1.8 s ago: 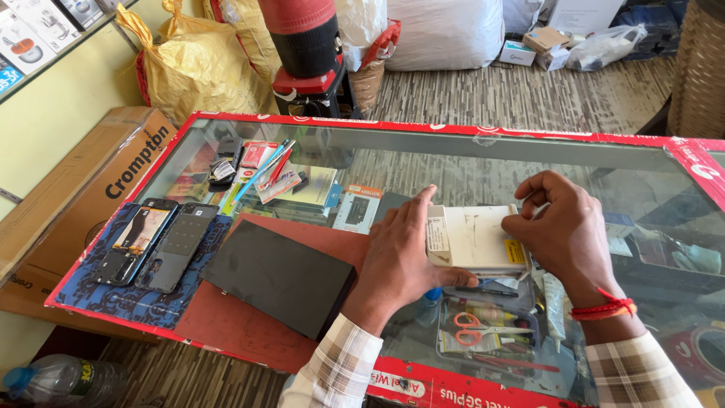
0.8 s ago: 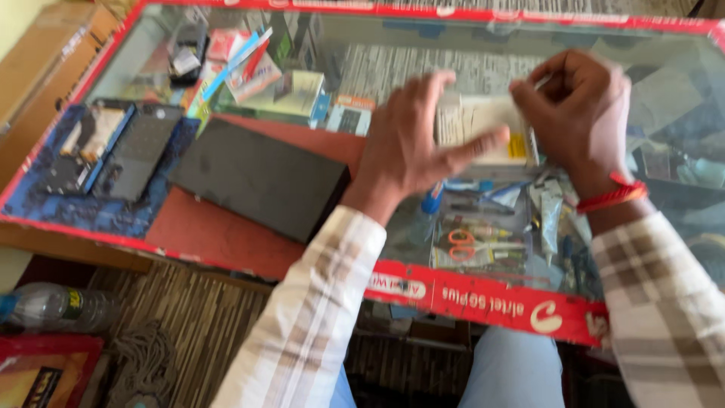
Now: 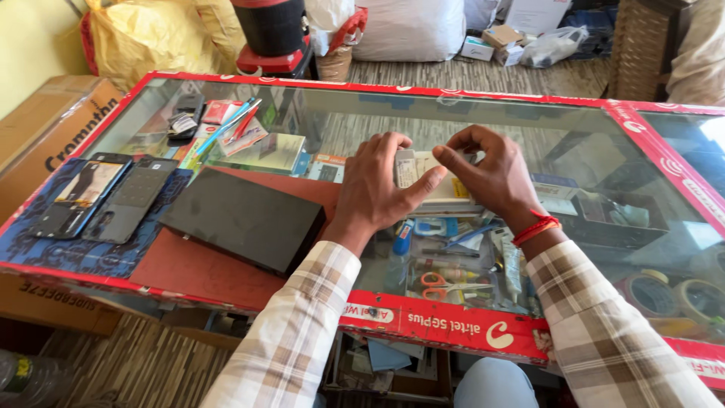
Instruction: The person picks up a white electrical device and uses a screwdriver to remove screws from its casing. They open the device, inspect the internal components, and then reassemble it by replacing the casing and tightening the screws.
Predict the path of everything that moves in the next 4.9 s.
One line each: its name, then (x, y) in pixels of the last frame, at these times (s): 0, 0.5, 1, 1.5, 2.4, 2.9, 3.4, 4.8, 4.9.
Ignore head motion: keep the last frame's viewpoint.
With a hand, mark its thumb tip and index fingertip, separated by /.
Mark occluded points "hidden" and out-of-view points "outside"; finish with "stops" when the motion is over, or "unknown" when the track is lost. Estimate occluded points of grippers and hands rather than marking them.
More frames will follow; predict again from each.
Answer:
left hand: (441, 172)/(405, 144) (437, 163)/(400, 140) (430, 155)/(400, 144) (429, 154)/(399, 141) (416, 142)/(392, 130) (430, 159)/(399, 136) (431, 158)/(399, 137) (319, 141)/(337, 81) (315, 135)/(338, 83)
right hand: (438, 151)/(452, 150) (444, 150)/(467, 136) (445, 146)/(480, 117) (444, 146)/(477, 120) (460, 137)/(480, 121) (450, 143)/(470, 128) (449, 142)/(470, 127) (644, 103)/(525, 70) (640, 105)/(522, 74)

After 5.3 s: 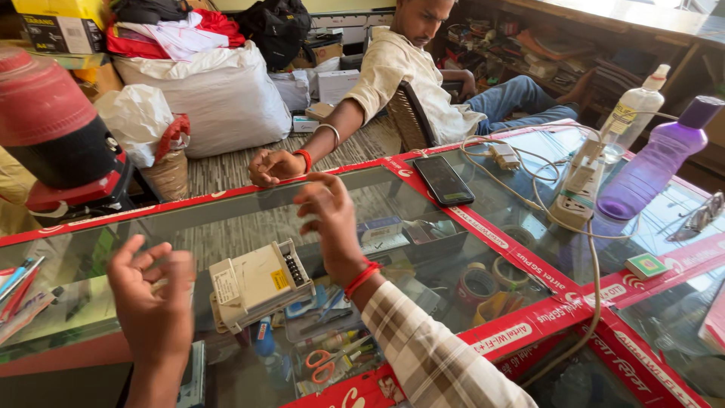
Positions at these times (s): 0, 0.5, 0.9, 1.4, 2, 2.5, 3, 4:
white electrical device with yellow sticker: (259, 283) (257, 283) (259, 284) (254, 286) (253, 298) (256, 300) stops
left hand: (168, 260)/(140, 236) (273, 302)/(235, 255) (275, 308)/(237, 254) (277, 303)/(238, 260) (257, 293)/(230, 267) (249, 283)/(224, 266) (255, 280)/(229, 271) (253, 282)/(230, 276)
right hand: (313, 190)/(302, 181) (243, 278)/(257, 247) (243, 278)/(256, 246) (250, 267)/(260, 243) (413, 360)/(418, 346) outside outside outside

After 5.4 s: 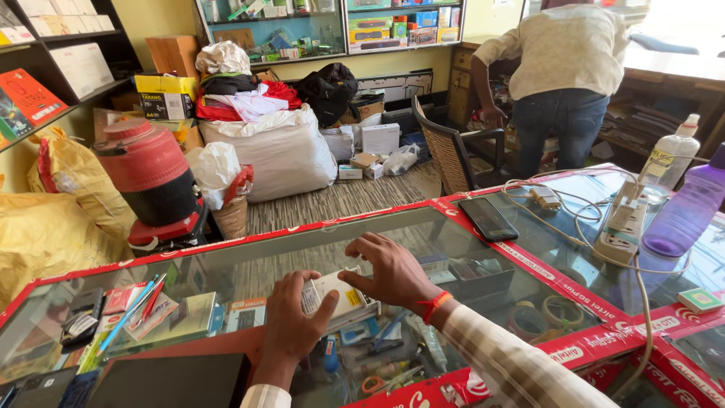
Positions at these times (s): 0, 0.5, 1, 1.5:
left hand: (337, 296)/(317, 277) (348, 318)/(327, 277) (333, 298)/(319, 278) (331, 294)/(315, 274)
right hand: (343, 279)/(353, 257) (385, 232)/(393, 231) (428, 210)/(439, 212) (508, 209)/(498, 204)

